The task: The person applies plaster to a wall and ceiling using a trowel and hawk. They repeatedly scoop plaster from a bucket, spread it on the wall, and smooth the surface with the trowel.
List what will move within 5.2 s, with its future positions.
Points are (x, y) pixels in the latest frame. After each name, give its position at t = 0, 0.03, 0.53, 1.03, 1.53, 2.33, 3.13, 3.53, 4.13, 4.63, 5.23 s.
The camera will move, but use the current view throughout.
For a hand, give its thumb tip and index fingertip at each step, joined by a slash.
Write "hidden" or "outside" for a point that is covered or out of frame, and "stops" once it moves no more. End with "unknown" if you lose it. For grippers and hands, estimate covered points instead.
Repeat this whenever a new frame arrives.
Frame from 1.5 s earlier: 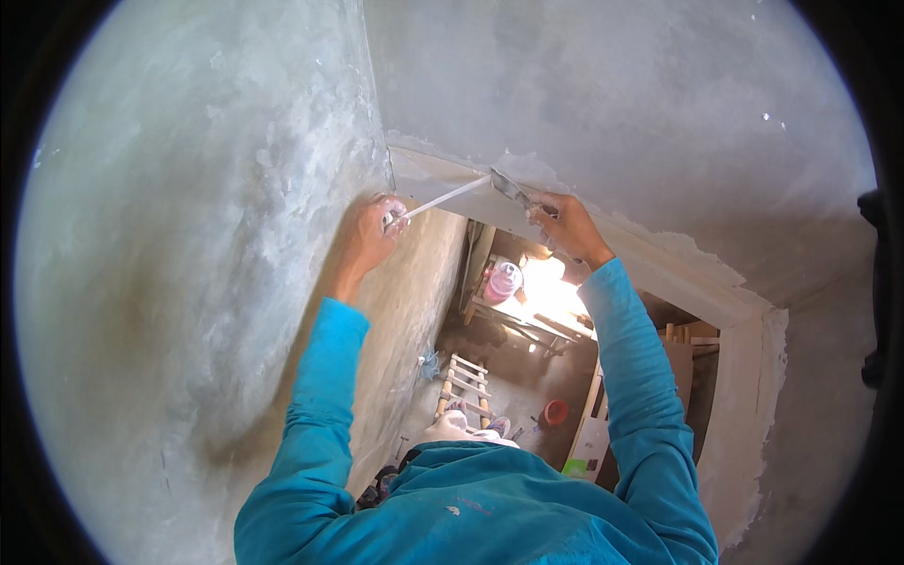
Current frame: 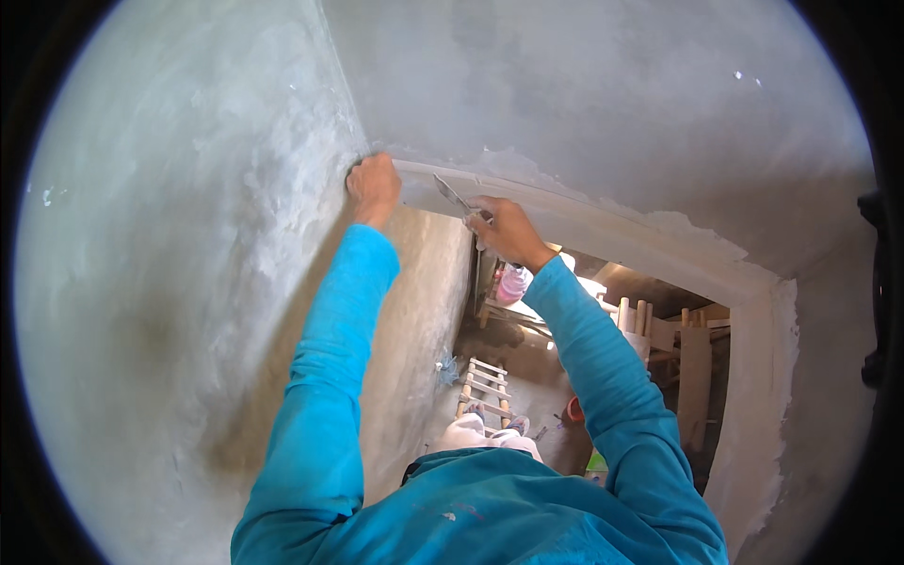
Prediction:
metal putty knife: (463, 205) (463, 205) (462, 208) (445, 197) (423, 186) (534, 210) (427, 185) (428, 184) (430, 182) (419, 187) (410, 179)
right hand: (472, 222)/(467, 208) (468, 222)/(463, 208) (467, 226)/(463, 212) (449, 210)/(445, 197) (427, 196)/(423, 188) (539, 228)/(536, 213) (430, 197)/(425, 187) (432, 194)/(428, 183) (435, 195)/(430, 186) (423, 198)/(418, 189) (420, 190)/(416, 176)

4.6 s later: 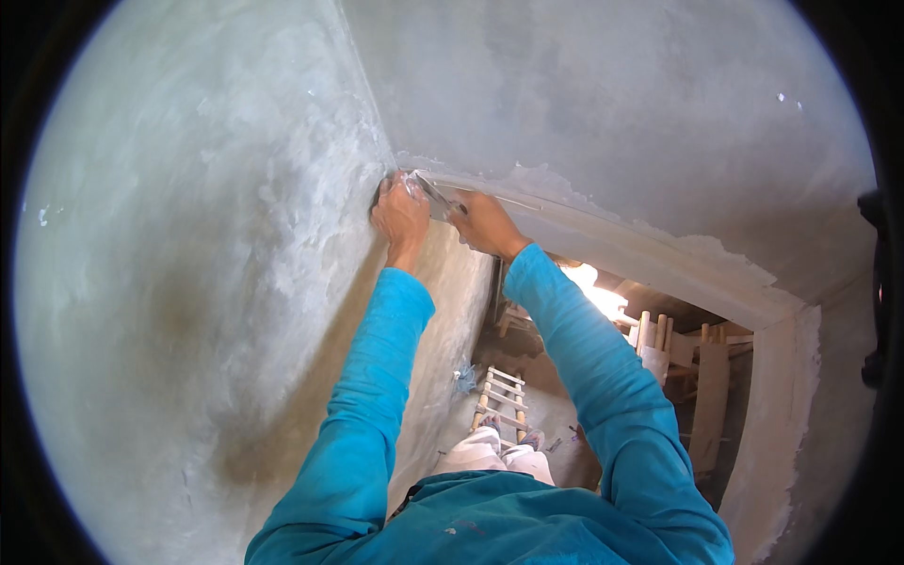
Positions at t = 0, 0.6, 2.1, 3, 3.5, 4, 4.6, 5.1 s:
metal putty knife: (445, 201) (436, 191) (434, 188) (437, 193) (430, 185) stops
left hand: (412, 184)/(402, 176) (414, 184)/(404, 179) (414, 182)/(403, 183) (413, 183)/(403, 182) (413, 181)/(404, 183) (416, 181)/(413, 183) stops
right hand: (449, 212)/(444, 203) (446, 203)/(442, 189) (444, 199)/(441, 190) (445, 206)/(445, 195) (439, 197)/(439, 189) (441, 200)/(445, 196) (444, 193)/(448, 190) (445, 193)/(448, 186)

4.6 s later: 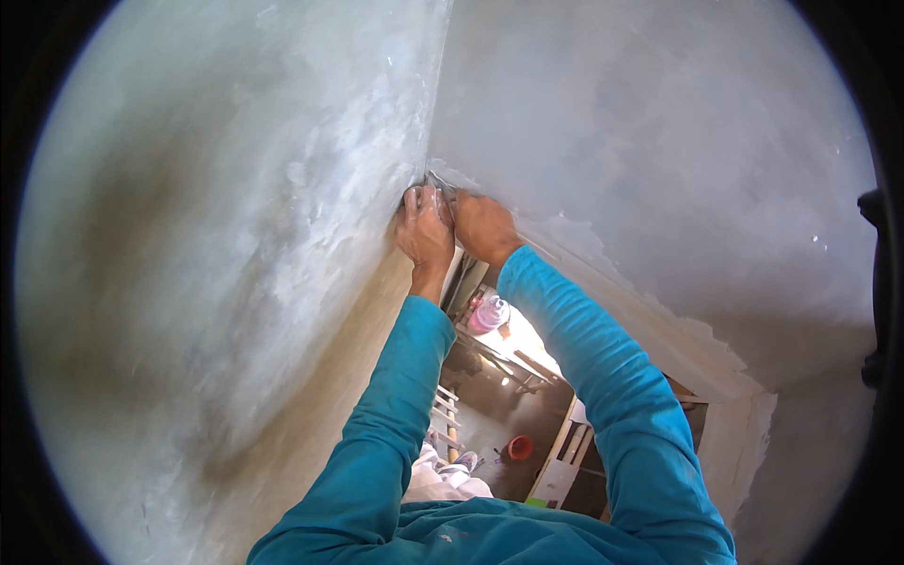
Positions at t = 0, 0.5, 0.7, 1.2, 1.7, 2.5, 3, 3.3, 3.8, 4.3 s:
metal putty knife: (449, 192) (451, 193) (451, 192) (451, 188) (454, 186) (461, 179) (525, 237) (492, 241) (460, 292) (442, 249)
strip of white masking tape: (438, 202) (436, 199) (436, 198) (434, 195) hidden hidden (392, 402) (219, 453) (183, 459) (181, 469)
left hand: (439, 196)/(433, 195) (438, 202)/(437, 199) (440, 210)/(439, 206) (437, 188)/(429, 189) (440, 189)/(434, 187) (414, 314)/(413, 312) (407, 394)/(405, 387) (229, 454)/(211, 446) (196, 464)/(178, 460) (197, 475)/(177, 471)
right hand: (460, 213)/(464, 210) (462, 214)/(465, 207) (461, 208)/(467, 205) (457, 202)/(465, 200) (465, 197)/(470, 195) (461, 185)/(467, 197) (530, 256)/(533, 260) (492, 247)/(497, 249) (458, 293)/(453, 273) (443, 237)/(474, 237)

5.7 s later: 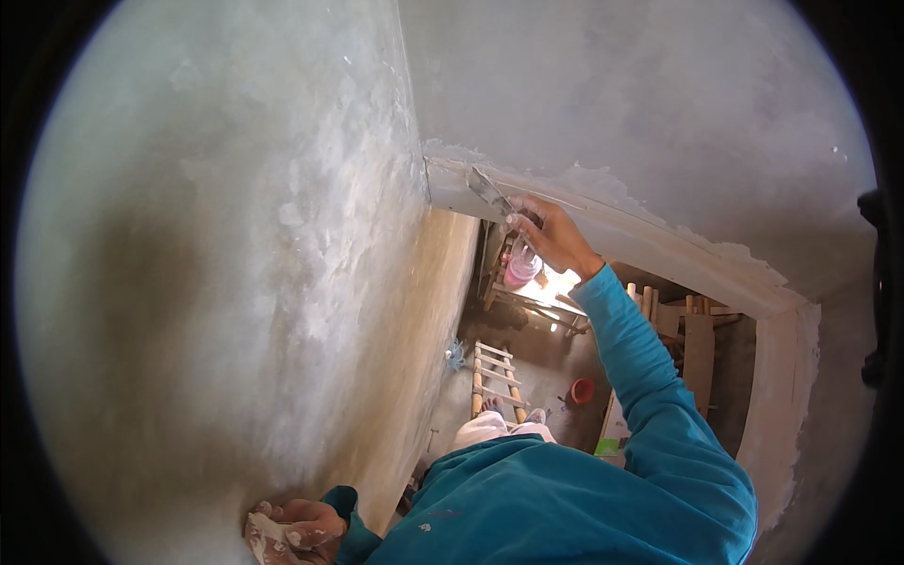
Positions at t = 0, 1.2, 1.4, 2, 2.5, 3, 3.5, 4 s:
metal putty knife: (506, 206) (476, 189) (465, 220) (526, 300) (585, 386) (591, 405) (634, 429) (662, 465)
strip of white masking tape: (268, 534) (267, 529) (265, 525) (249, 515) (438, 345) (631, 245) hidden hidden
left hand: (285, 530)/(264, 527) (287, 531)/(267, 529) (276, 522)/(255, 520) (267, 516)/(239, 522) (433, 353)/(414, 318) (634, 265)/(626, 205) unknown
right hand: (512, 221)/(503, 211) (478, 204)/(470, 190) (473, 235)/(466, 222) (520, 309)/(524, 313) (579, 395)/(577, 393) (584, 414)/(589, 409) (629, 434)/(630, 429) (660, 464)/(657, 464)

